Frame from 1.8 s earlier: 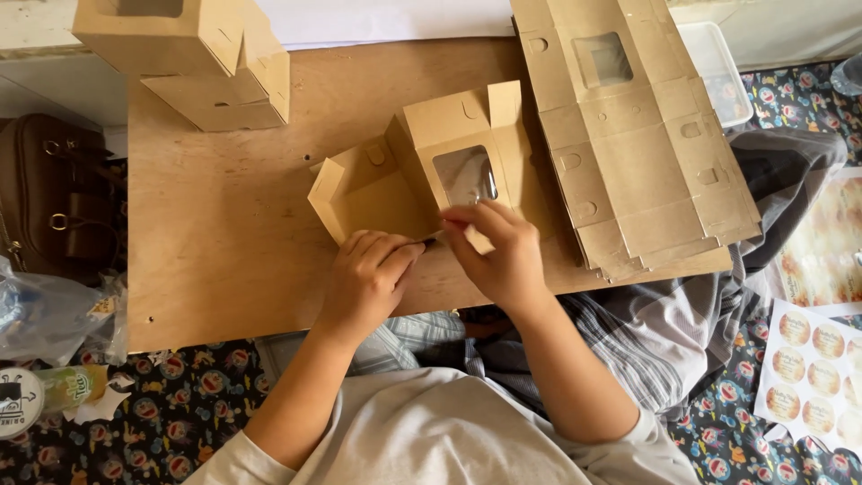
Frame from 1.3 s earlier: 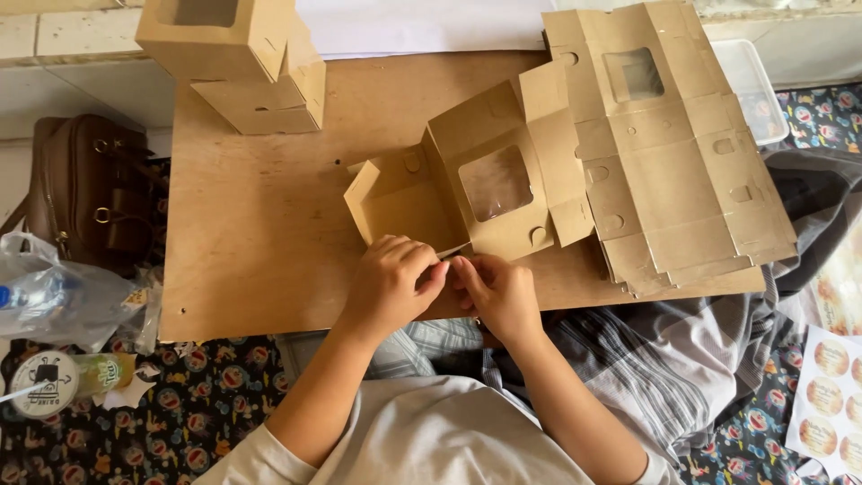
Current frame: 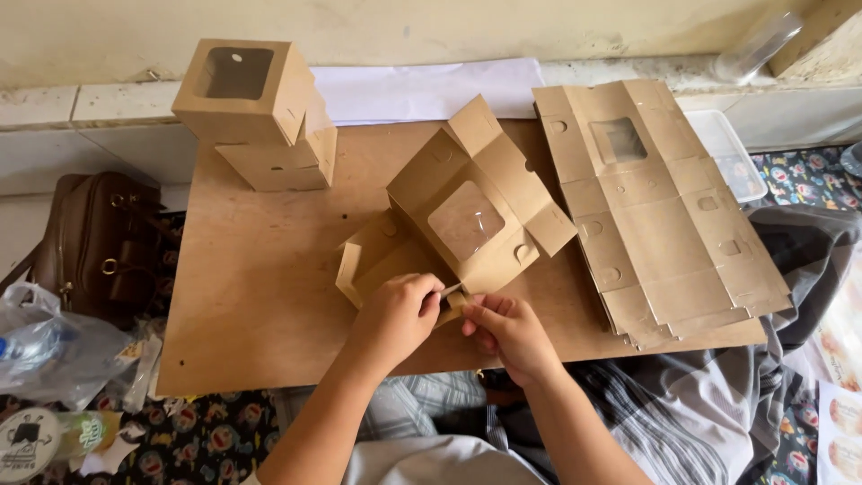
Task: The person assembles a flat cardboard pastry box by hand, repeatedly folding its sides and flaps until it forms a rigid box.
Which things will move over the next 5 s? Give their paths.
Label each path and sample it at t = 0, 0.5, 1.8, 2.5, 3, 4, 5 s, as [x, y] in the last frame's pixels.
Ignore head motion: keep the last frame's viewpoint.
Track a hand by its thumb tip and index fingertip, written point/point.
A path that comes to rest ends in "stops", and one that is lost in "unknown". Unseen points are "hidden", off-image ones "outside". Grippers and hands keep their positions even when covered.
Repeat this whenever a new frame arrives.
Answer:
partly folded cardboard pastry box with window: [439, 226] [437, 226] [442, 227] [442, 240] [447, 254] [460, 259] [454, 259]
left hand: [434, 300]/[437, 303] [436, 303]/[437, 304] [444, 301]/[453, 290] [439, 310]/[455, 296] [446, 325]/[446, 316] [439, 328]/[435, 325] [440, 315]/[432, 309]
right hand: [467, 304]/[463, 310] [467, 306]/[467, 319] [455, 308]/[468, 318] [470, 341]/[474, 341] [452, 335]/[464, 309] [450, 320]/[465, 320] [443, 316]/[453, 309]

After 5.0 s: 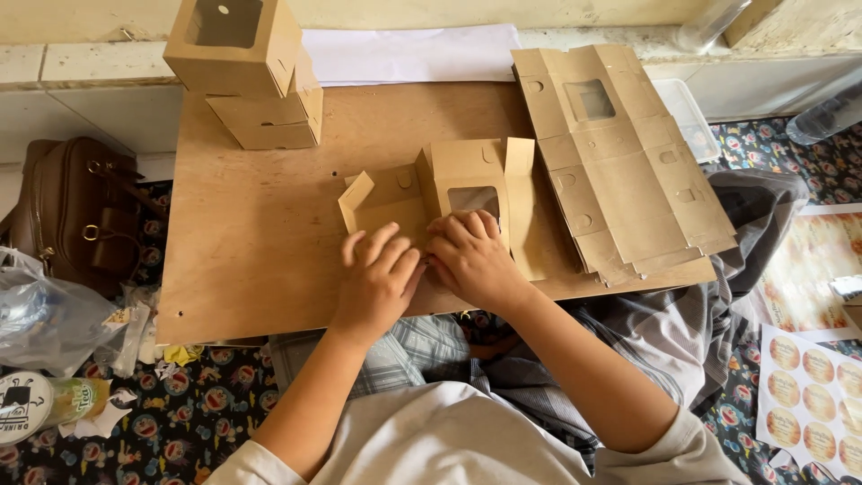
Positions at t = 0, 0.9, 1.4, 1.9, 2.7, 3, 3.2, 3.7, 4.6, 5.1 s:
partly folded cardboard pastry box with window: [435, 205] [414, 188] [411, 190] [421, 177] [452, 197] [455, 204] [454, 201] [449, 194] [441, 187] [439, 184]
left hand: [424, 261]/[416, 254] [351, 250]/[327, 219] [355, 254]/[339, 225] [369, 270]/[364, 247] [369, 283]/[363, 275] [497, 308]/[506, 296] [506, 284]/[515, 268] [503, 269]/[504, 273] [500, 262]/[496, 266] [495, 260]/[493, 265]
right hand: [427, 258]/[436, 252] [471, 210]/[479, 198] [461, 210]/[468, 197] [485, 173]/[474, 165] [532, 261]/[519, 231] [527, 263]/[523, 252] [520, 252]/[524, 250] [505, 249]/[513, 244] [504, 232]/[511, 217] [500, 236]/[505, 220]

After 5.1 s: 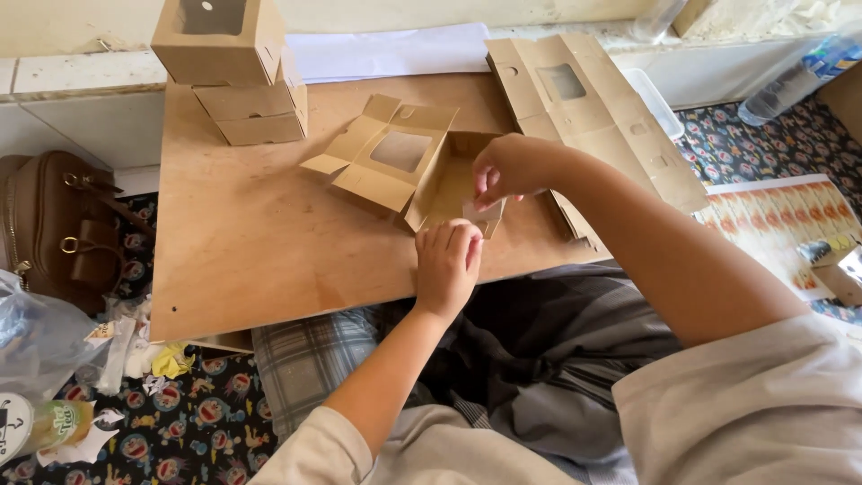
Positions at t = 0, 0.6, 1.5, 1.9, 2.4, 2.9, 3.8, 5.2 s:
partly folded cardboard pastry box with window: [420, 167] [432, 153] [436, 143] [431, 146] [427, 152] [432, 160] stops
left hand: [479, 236]/[478, 239] [470, 240]/[475, 239] [469, 237]/[463, 223] [485, 235]/[474, 219] [483, 241]/[483, 226] [484, 235]/[492, 230] [485, 237]/[497, 238] [486, 251]/[490, 237]
right hand: [482, 212]/[485, 199] [488, 202]/[483, 196] [487, 216]/[495, 208] [496, 211]/[493, 199] [498, 210]/[495, 198] stops

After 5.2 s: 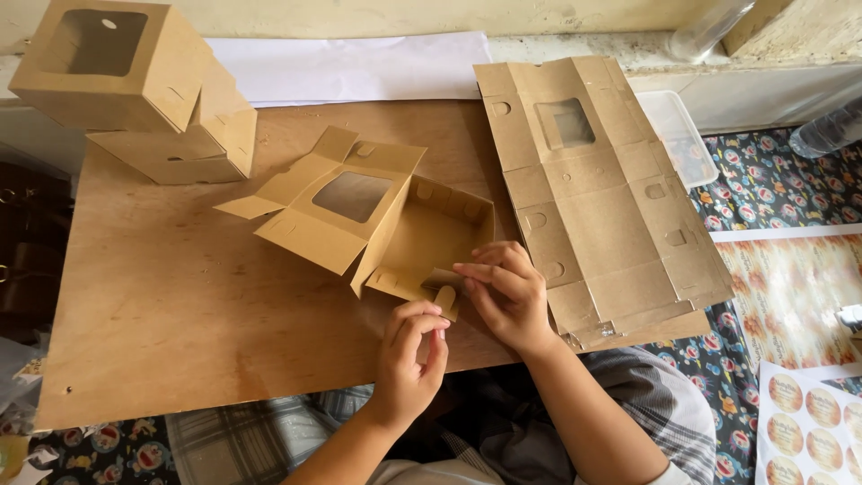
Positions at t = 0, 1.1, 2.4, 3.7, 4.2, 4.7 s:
left hand: [442, 333]/[445, 322] [442, 334]/[448, 322] [443, 336]/[445, 321] [420, 317]/[391, 299] stops
right hand: [467, 281]/[458, 271] [466, 291]/[454, 284] [454, 297]/[447, 284] [436, 318]/[425, 301] [445, 321]/[422, 307] [429, 332]/[415, 313]

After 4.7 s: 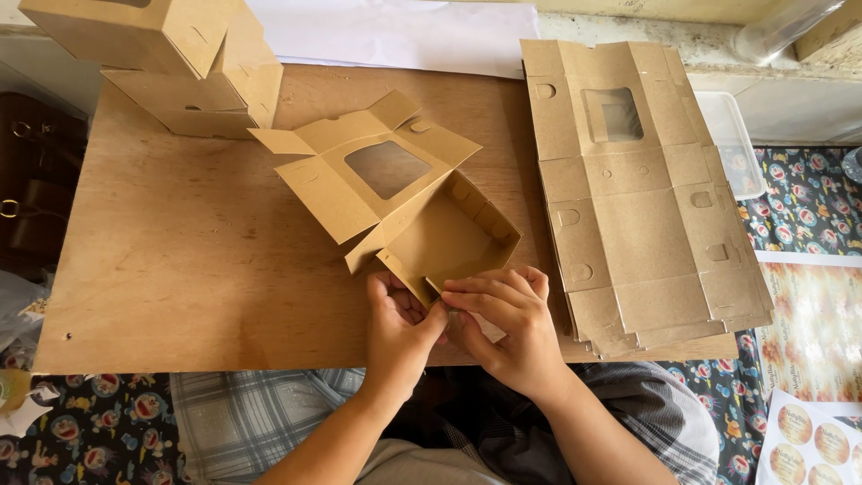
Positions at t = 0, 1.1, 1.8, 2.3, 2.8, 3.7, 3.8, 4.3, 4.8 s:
partly folded cardboard pastry box with window: [401, 201] [403, 202] [402, 209] [406, 207] [401, 206] [387, 219] stops
left hand: [445, 307]/[413, 282] [438, 311]/[435, 301] [441, 305]/[452, 288] [444, 309]/[455, 294] [443, 304]/[446, 295] [441, 299]/[451, 299] [441, 300]/[454, 299] [447, 303]/[457, 291] [339, 335]/[346, 318]
right hand: [455, 321]/[443, 300] [458, 331]/[444, 303] [454, 311]/[462, 304] [459, 311]/[465, 307] [461, 309]/[461, 305] [457, 304]/[467, 305] [457, 303]/[467, 308] [458, 306]/[466, 304] [447, 304]/[447, 282]

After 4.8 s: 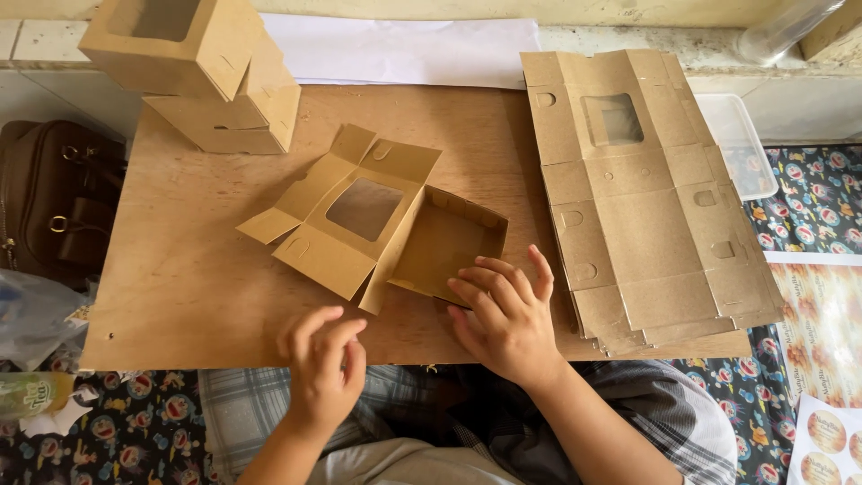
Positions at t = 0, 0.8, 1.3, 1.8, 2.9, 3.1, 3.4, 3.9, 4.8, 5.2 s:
partly folded cardboard pastry box with window: [393, 226] [384, 224] [375, 233] [380, 245] [389, 240] [392, 236] [396, 235] [398, 235] [388, 243] [385, 244]
left hand: [352, 335]/[358, 318] [368, 284]/[378, 283] [387, 276]/[386, 271] [418, 301]/[420, 293] [394, 311]/[381, 292] [397, 310]/[378, 297] [400, 317]/[385, 294] [410, 329]/[393, 295] [409, 315]/[404, 308] [405, 318]/[389, 298]
right hand: [453, 303]/[452, 282] [436, 297]/[426, 304] [428, 304]/[421, 310] [428, 299]/[426, 287] [434, 290]/[423, 280] [435, 290]/[423, 283] [436, 289]/[419, 275] [436, 291]/[421, 282] [433, 295]/[420, 288] [424, 295]/[407, 287]

